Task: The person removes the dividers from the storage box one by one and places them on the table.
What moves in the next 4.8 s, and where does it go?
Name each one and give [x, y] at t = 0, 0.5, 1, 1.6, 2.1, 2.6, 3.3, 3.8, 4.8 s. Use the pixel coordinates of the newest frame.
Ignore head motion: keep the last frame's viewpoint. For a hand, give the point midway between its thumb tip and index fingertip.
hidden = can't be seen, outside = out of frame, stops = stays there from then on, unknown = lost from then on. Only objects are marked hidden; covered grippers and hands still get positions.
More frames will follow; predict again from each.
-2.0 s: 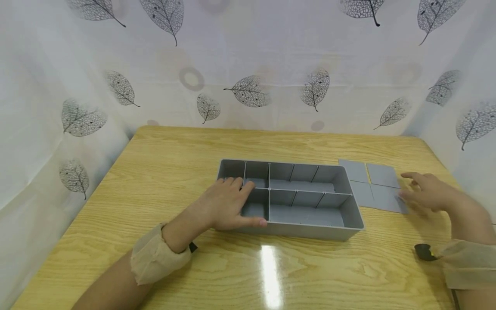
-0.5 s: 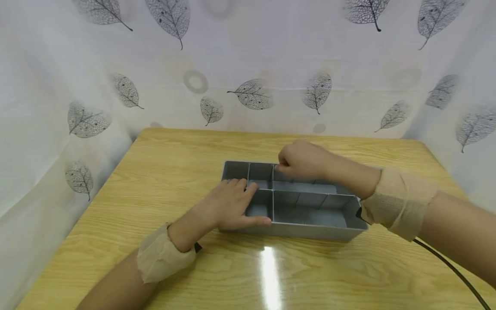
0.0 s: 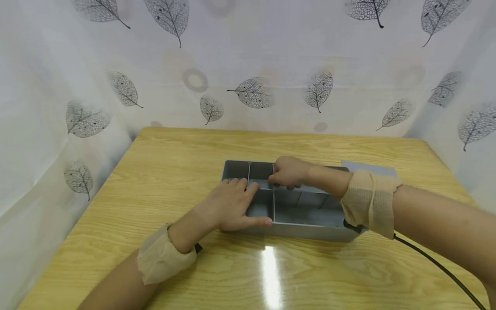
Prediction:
small gray square divider: [274, 175] [275, 173] [275, 172] [275, 170] [272, 160] [303, 155] [370, 154] [424, 155] [424, 184]
right hand: [274, 186] [277, 182] [278, 175] [276, 171] [279, 155] [320, 157] [389, 170] [434, 168] [440, 191]

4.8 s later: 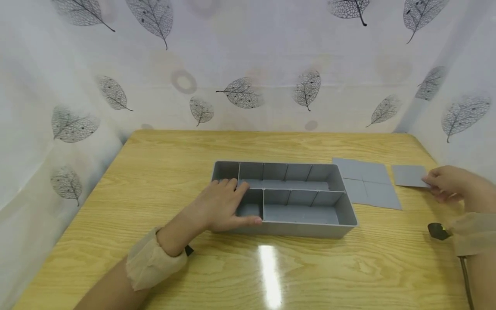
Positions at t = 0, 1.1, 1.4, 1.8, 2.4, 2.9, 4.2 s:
small gray square divider: [411, 176] [400, 178] stops
small gray square divider: [263, 205] [263, 205] [263, 205] [263, 205] [262, 206] [263, 203] [339, 151]
right hand: [426, 182] [408, 159] [341, 159] [276, 203] [264, 216] [265, 208] [348, 146]

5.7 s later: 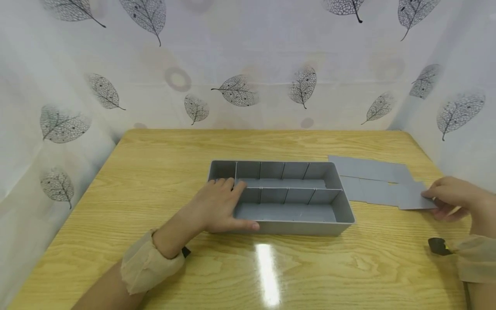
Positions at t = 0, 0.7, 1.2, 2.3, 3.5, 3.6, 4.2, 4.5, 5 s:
small gray square divider: [415, 196] [403, 196] stops
small gray square divider: [236, 172] [236, 172] [236, 172] [234, 175] [232, 170] [232, 168] [240, 152] [243, 136] [268, 125]
left hand: [250, 205] [248, 199] [235, 175] stops
right hand: [425, 200] [417, 175] [315, 156] [235, 183] [231, 169] [230, 164] [239, 149] [250, 137] [280, 127]

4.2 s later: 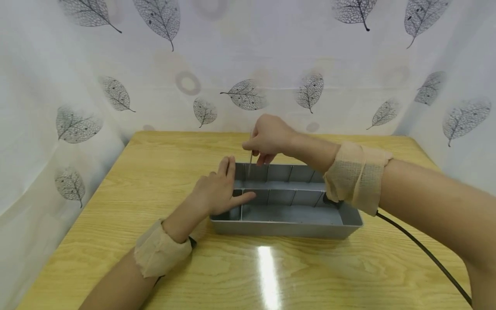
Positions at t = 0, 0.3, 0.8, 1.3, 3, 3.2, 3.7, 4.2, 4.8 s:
small gray square divider: [251, 153] [255, 138] [280, 128] [335, 122] [344, 149] stops
small gray square divider: [242, 208] [242, 208] [242, 208] [242, 208] [242, 208] [242, 208] [242, 208] [234, 204] [234, 201]
gray plastic storage box: [284, 201] [285, 201] [284, 200] [283, 201] [274, 198] stops
left hand: [243, 175] [243, 175] [244, 175] [240, 175] [235, 173] [234, 173] [230, 165] [218, 165] [220, 165]
right hand: [250, 151] [260, 139] [289, 130] [343, 130] [361, 156] [358, 149] [304, 146] [238, 202] [236, 202]

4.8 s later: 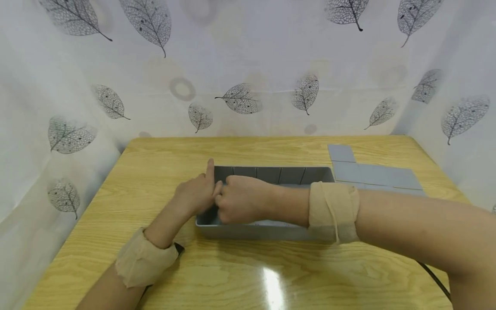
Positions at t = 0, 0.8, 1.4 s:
small gray square divider: [226, 210] [225, 206] [219, 202]
right hand: [232, 208] [229, 197] [221, 191]

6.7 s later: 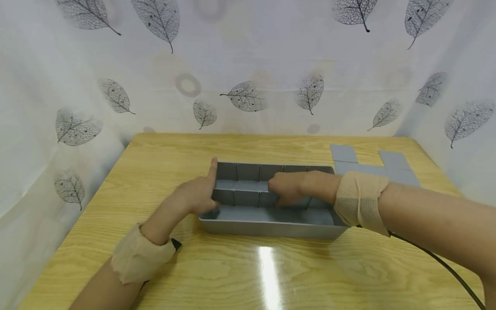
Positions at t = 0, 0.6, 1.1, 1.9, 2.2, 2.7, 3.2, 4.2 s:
long gray slotted divider: [271, 199] [272, 197] [272, 187] [335, 129] [389, 158] [398, 230] [414, 244] [400, 226]
gray plastic storage box: [274, 201] [274, 203] [274, 203] [274, 202] [264, 196] [252, 187] stops
left hand: [218, 182] [221, 180] [221, 180] [214, 178] [207, 174] [195, 168] stops
right hand: [277, 203] [279, 201] [280, 192] [333, 136] [380, 152] [392, 222] [404, 235] [394, 237]

